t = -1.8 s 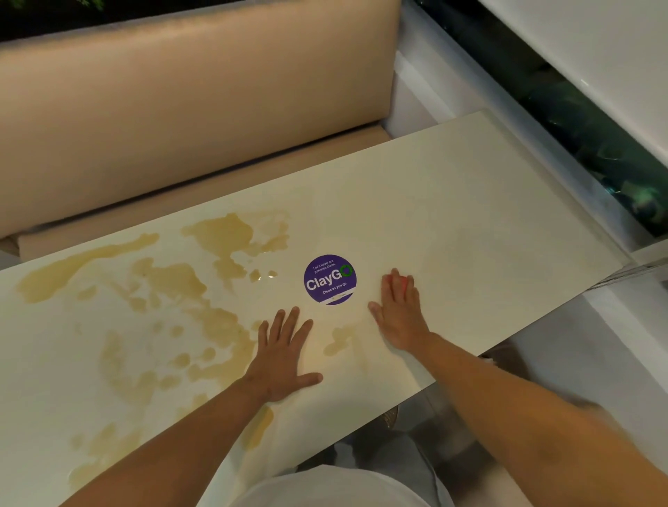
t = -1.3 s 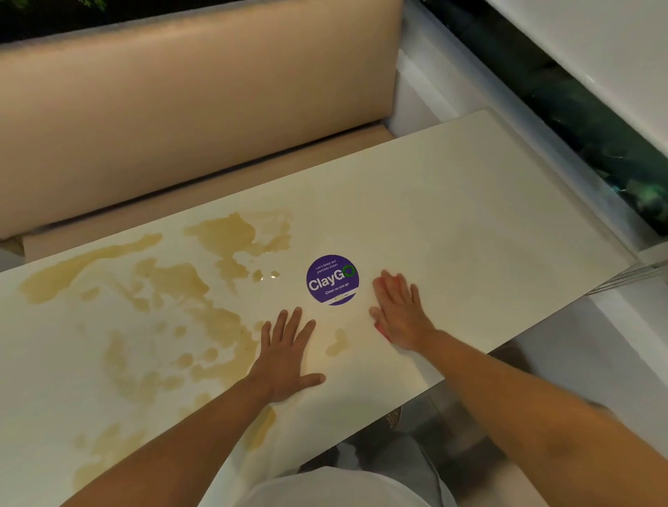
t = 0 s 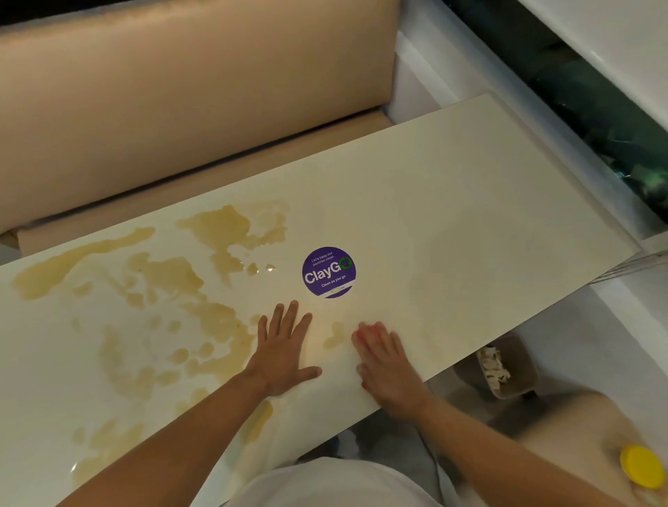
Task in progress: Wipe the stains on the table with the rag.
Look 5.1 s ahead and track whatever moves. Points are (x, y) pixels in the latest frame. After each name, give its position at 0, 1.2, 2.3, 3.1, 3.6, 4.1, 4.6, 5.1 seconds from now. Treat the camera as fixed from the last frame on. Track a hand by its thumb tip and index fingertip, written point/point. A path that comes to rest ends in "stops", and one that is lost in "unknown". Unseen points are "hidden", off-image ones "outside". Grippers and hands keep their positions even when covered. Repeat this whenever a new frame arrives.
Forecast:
small red rag: (372, 342) (410, 335) (355, 335) (375, 293) (318, 375) (319, 327) (290, 312) (318, 361)
left hand: (321, 368)/(306, 312) (322, 366)/(306, 311) (288, 368)/(269, 321) (283, 368)/(269, 323) (261, 357)/(243, 320) stops
right hand: (362, 364)/(358, 334) (385, 346)/(402, 323) (347, 362)/(342, 330) (358, 307)/(363, 283) (311, 408)/(303, 373) (308, 352)/(307, 322) (288, 337)/(279, 312) (314, 389)/(306, 357)

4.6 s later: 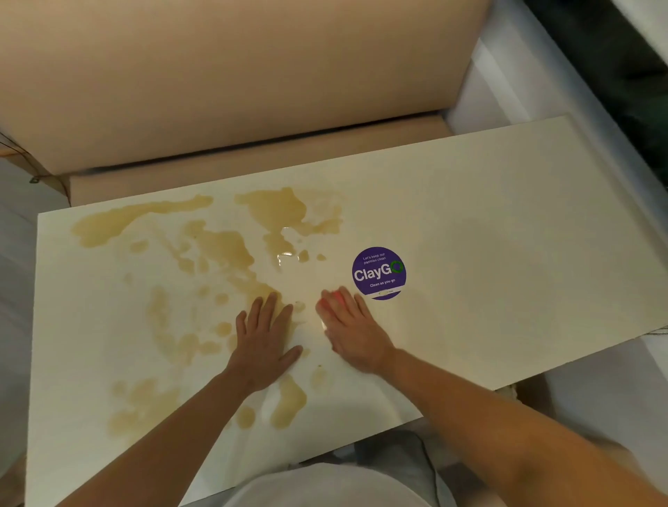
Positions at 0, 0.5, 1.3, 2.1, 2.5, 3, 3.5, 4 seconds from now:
small red rag: (335, 306) (357, 360) (356, 359) (354, 362) (351, 308) (376, 361) (330, 389) (322, 337)
left hand: (299, 345)/(286, 306) (299, 345)/(286, 306) (299, 345)/(286, 307) (300, 345)/(285, 306) (296, 342)/(286, 305) (294, 342)/(287, 305) (286, 337)/(284, 308) (279, 338)/(283, 310)
right hand: (331, 331)/(324, 304) (350, 388)/(345, 354) (349, 387)/(343, 356) (347, 392)/(342, 358) (340, 329)/(339, 303) (374, 383)/(358, 349) (331, 424)/(315, 390) (312, 366)/(306, 336)

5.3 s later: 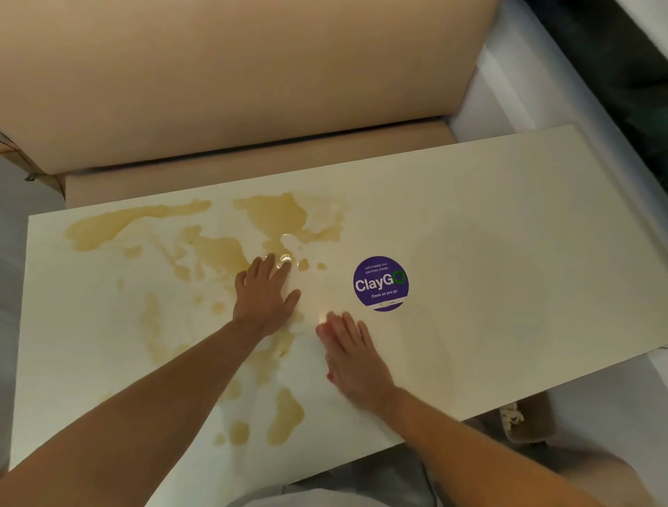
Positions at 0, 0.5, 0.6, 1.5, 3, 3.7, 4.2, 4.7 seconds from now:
small red rag: (335, 341) (326, 309) (330, 343) (322, 329) (324, 287) (328, 270) (351, 207) (328, 266)
left hand: (296, 290)/(286, 262) (292, 290)/(283, 267) (291, 290)/(283, 267) (279, 290)/(278, 266) (288, 268)/(278, 245) stops
right hand: (330, 360)/(324, 328) (320, 326)/(319, 296) (324, 363)/(321, 330) (318, 348)/(310, 317) (313, 308)/(319, 277) (318, 289)/(324, 261) (341, 222)/(348, 198) (326, 284)/(324, 258)

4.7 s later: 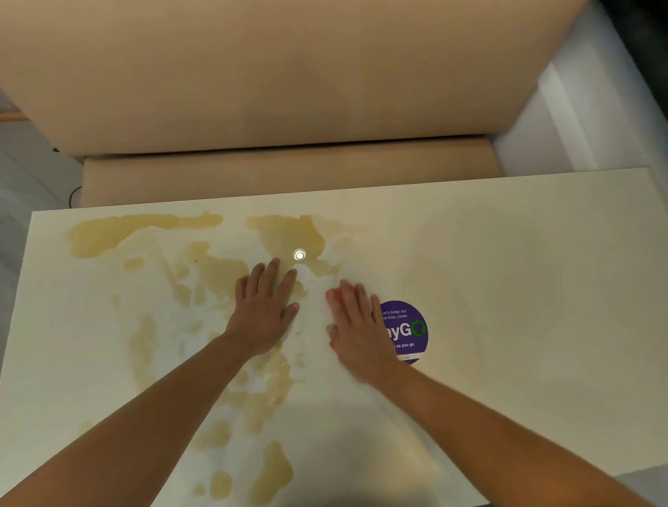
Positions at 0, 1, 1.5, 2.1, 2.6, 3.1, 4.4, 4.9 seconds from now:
small red rag: (341, 305) (366, 225) (333, 305) (324, 331) (329, 396) (333, 403) (317, 394) (298, 443)
left hand: (293, 302)/(288, 273) (293, 302)/(289, 272) (294, 301)/(290, 270) (283, 338)/(278, 301) (284, 367)/(277, 322) (285, 367)/(279, 322) (243, 403)/(242, 349) (243, 404)/(241, 351)
right hand: (336, 327)/(337, 295) (356, 239)/(365, 218) (328, 327)/(325, 297) (316, 357)/(318, 320) (319, 429)/(322, 384) (325, 437)/(327, 390) (309, 423)/(314, 379) (283, 477)/(297, 432)

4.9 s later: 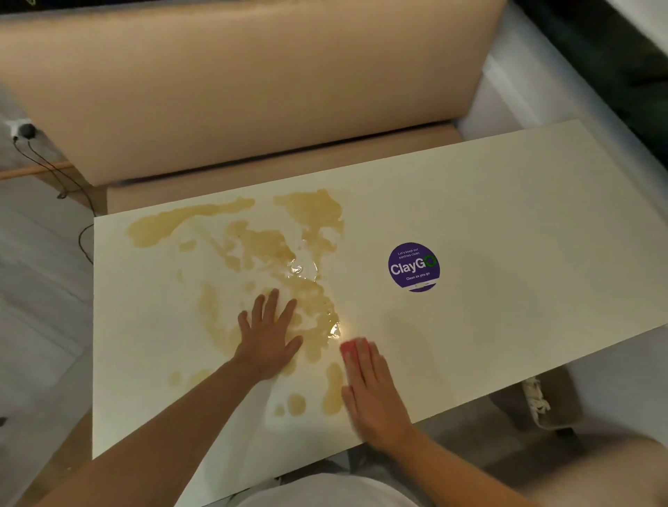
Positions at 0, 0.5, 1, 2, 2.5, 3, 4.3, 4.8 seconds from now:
small red rag: (354, 356) (391, 313) (380, 335) (336, 379) (363, 336) (410, 335) (378, 359) (325, 355)
left hand: (303, 334)/(291, 298) (299, 353)/(294, 315) (299, 353)/(295, 314) (299, 353)/(294, 315) (299, 353)/(294, 316) (292, 330)/(285, 298) (289, 329)/(286, 299) (291, 302)/(287, 278)
right hand: (347, 385)/(352, 347) (379, 332)/(392, 302) (365, 356)/(377, 323) (317, 408)/(332, 367) (340, 356)/(361, 324) (398, 353)/(406, 327) (371, 386)/(366, 350) (312, 385)/(313, 348)

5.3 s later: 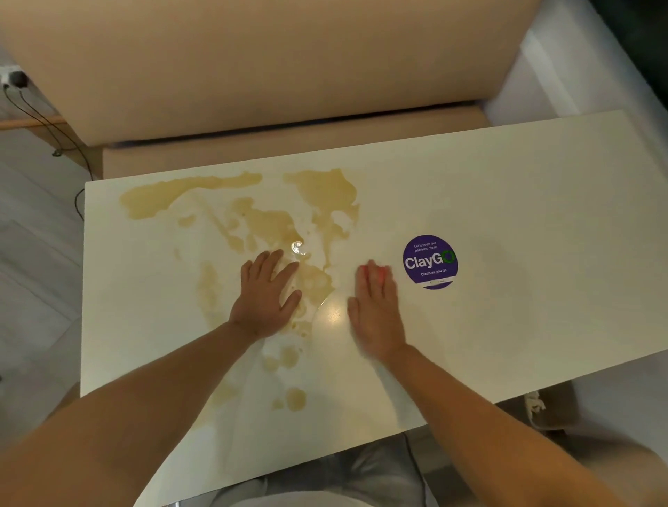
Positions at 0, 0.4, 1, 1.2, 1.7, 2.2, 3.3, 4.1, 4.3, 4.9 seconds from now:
small red rag: (375, 281) (375, 337) (352, 353) (371, 312) (325, 353) (361, 224) (336, 275) (333, 278) (325, 296) (317, 295)
left hand: (296, 292)/(293, 268) (297, 293)/(294, 268) (292, 289)/(293, 264) (294, 289)/(294, 265) (289, 286)/(290, 264) (292, 252)/(284, 229) (291, 252)/(284, 227) (290, 251)/(285, 228) (291, 250)/(285, 227) (282, 248)/(277, 224)
right hand: (355, 299)/(363, 271) (372, 365)/(363, 331) (345, 383)/(340, 345) (362, 334)/(359, 301) (313, 385)/(312, 348) (352, 237)/(354, 214) (322, 300)/(325, 268) (318, 302)/(323, 271) (320, 325)/(311, 294) (307, 325)/(305, 291)

